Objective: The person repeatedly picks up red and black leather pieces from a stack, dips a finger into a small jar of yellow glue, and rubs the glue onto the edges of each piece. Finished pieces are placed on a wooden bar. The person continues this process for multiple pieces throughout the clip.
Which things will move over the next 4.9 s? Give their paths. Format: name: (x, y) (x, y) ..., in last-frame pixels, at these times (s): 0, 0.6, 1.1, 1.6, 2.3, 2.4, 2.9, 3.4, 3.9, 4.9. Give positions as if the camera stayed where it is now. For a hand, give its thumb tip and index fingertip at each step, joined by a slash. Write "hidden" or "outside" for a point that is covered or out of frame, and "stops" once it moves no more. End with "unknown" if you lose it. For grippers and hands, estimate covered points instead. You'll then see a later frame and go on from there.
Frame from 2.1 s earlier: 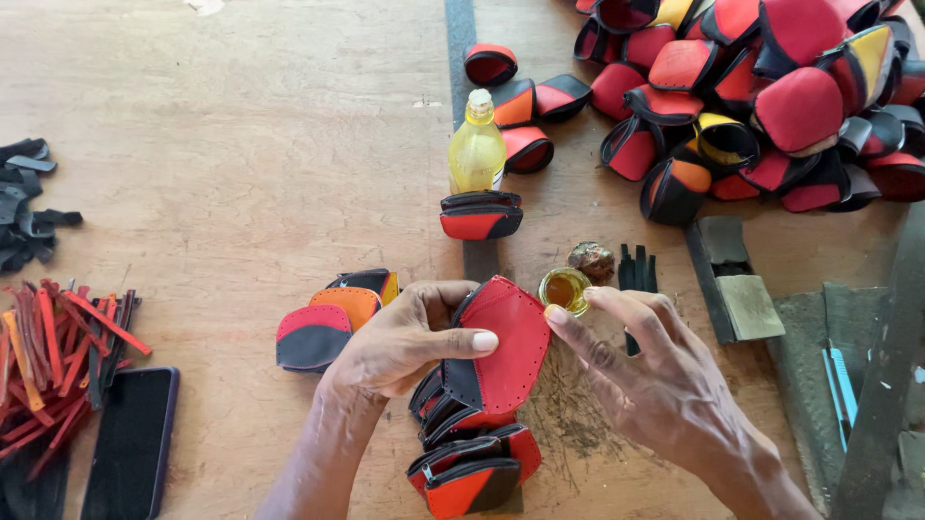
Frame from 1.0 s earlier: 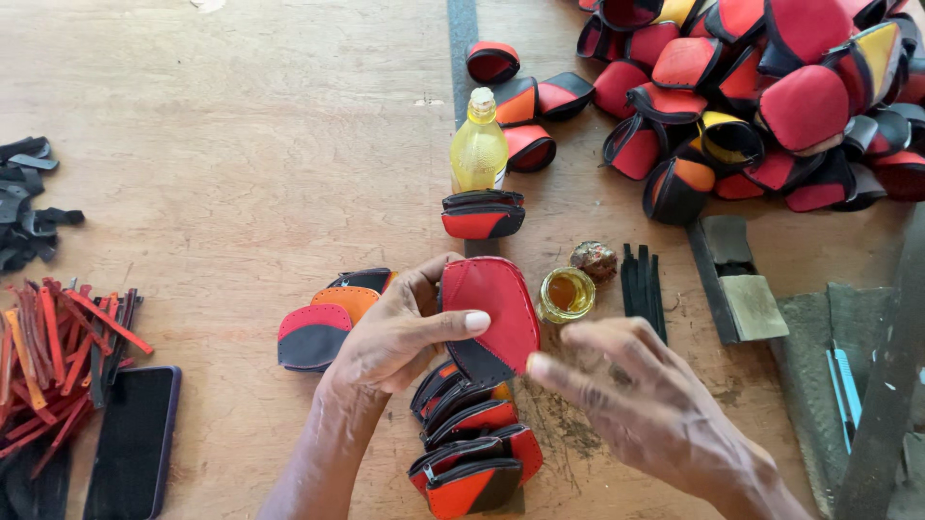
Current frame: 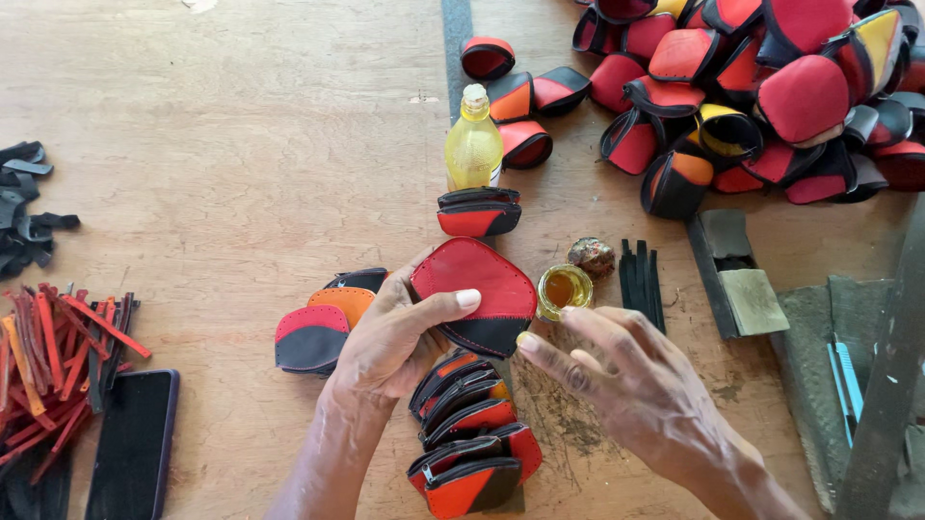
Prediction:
crimson and black leather pouch: (474, 296) (478, 290) (477, 281) (481, 275) (475, 306) (477, 314) (490, 374) (492, 374) (494, 371) (500, 353)
left hand: (468, 293)/(479, 256) (475, 288)/(480, 253) (475, 276)/(482, 247) (461, 291)/(468, 264) (471, 309)/(464, 298) (476, 315)/(476, 299) (508, 365)/(520, 342) (508, 363)/(523, 334) (509, 358)/(520, 326) (500, 338)/(500, 301)
right hand: (593, 372)/(526, 343) (596, 371)/(546, 322) (588, 374)/(529, 341) (587, 327)/(563, 270) (631, 323)/(622, 278) (674, 309)/(697, 250) (587, 426)/(562, 341) (596, 441)/(576, 411) (584, 432)/(554, 342) (579, 403)/(556, 316)

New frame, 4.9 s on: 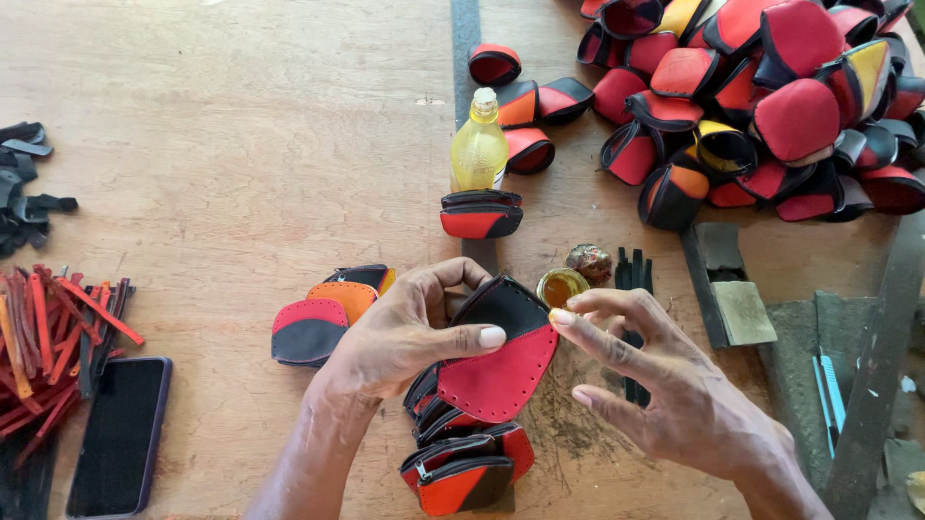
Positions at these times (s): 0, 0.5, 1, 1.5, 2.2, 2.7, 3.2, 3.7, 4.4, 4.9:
crimson and black leather pouch: (497, 351) (496, 337) (492, 331) (486, 318) (482, 288) (485, 285) (484, 280) (483, 276) (489, 279) (493, 234)
left hand: (497, 335)/(497, 300) (490, 325)/(485, 283) (485, 317)/(489, 273) (474, 306)/(473, 269) (471, 283)/(470, 244) (474, 280)/(473, 243) (476, 274)/(474, 238) (472, 272)/(471, 241) (487, 265)/(488, 245) (506, 223)/(511, 209)
right hand: (573, 403)/(552, 316) (578, 396)/(545, 331) (572, 413)/(553, 363) (578, 392)/(549, 363) (586, 371)/(538, 326) (586, 361)/(541, 319) (582, 369)/(534, 326) (580, 366)/(546, 308) (604, 347)/(590, 312) (601, 333)/(587, 293)

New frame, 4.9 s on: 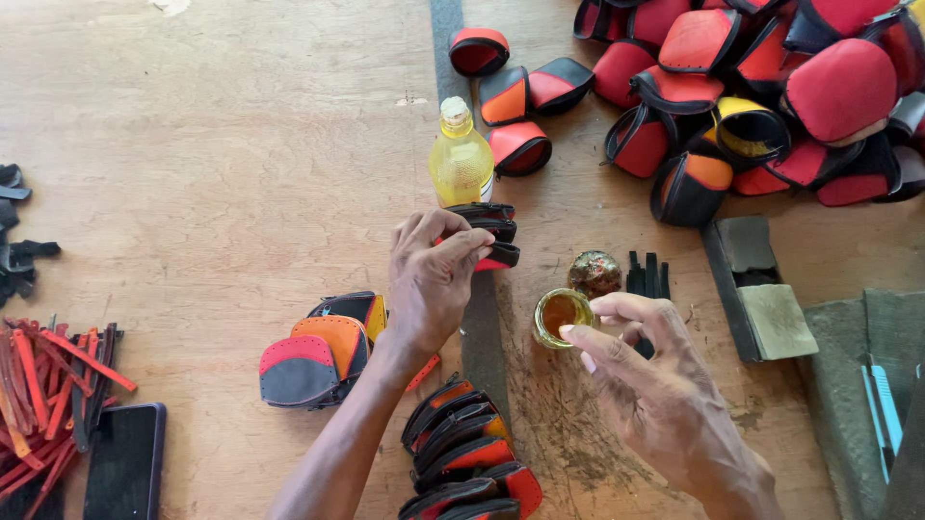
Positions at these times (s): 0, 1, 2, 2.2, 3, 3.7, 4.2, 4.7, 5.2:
orange-red and black leather pouch: (422, 373) (422, 373) (400, 374) (408, 337) (459, 477) (469, 502) (453, 465) (460, 435) (457, 478)
left hand: (485, 250)/(488, 234) (466, 253)/(475, 223) (403, 361)/(415, 336) (422, 332)/(414, 309) (469, 475)/(485, 428) (476, 493)/(497, 444) (460, 433)/(482, 400) (466, 401)/(491, 374) (461, 464)/(484, 424)
right hand: (589, 370)/(569, 331) (597, 371)/(576, 329) (561, 378)/(546, 312) (551, 376)/(544, 323) outside/(545, 420) outside/(514, 420) outside/(490, 460) (569, 440)/(526, 417) (528, 470)/(519, 420)

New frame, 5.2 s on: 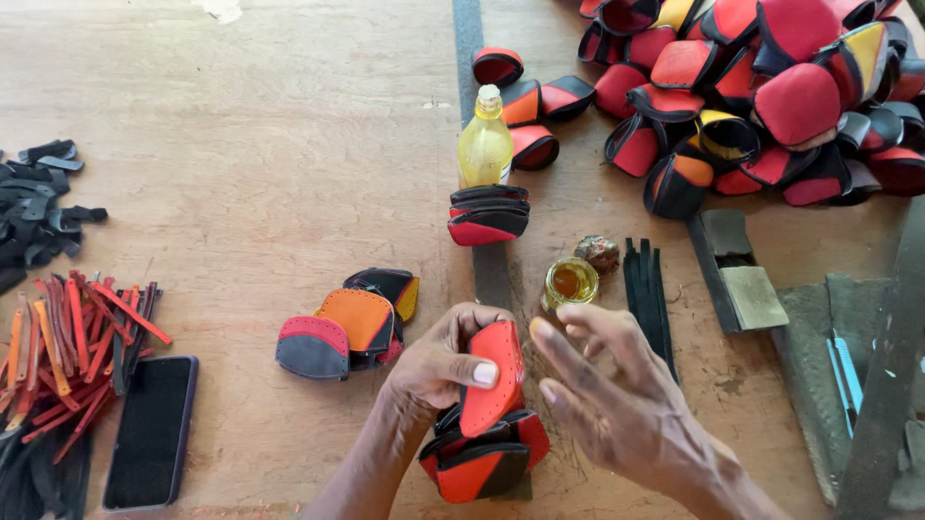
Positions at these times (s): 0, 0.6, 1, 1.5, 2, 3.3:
orange-red and black leather pouch: (491, 377) (499, 400) (495, 342) (498, 307) (517, 299) (514, 318)
left hand: (490, 378)/(507, 354) (497, 405)/(520, 378) (495, 324)/(514, 314) (493, 304)/(514, 267) (513, 295)/(530, 269) (511, 314)/(532, 287)
right hand: (547, 395)/(544, 333) (541, 391)/(535, 313) (542, 403)/(526, 336) (607, 346)/(608, 283) (575, 325)/(559, 276) (588, 427)/(550, 299)

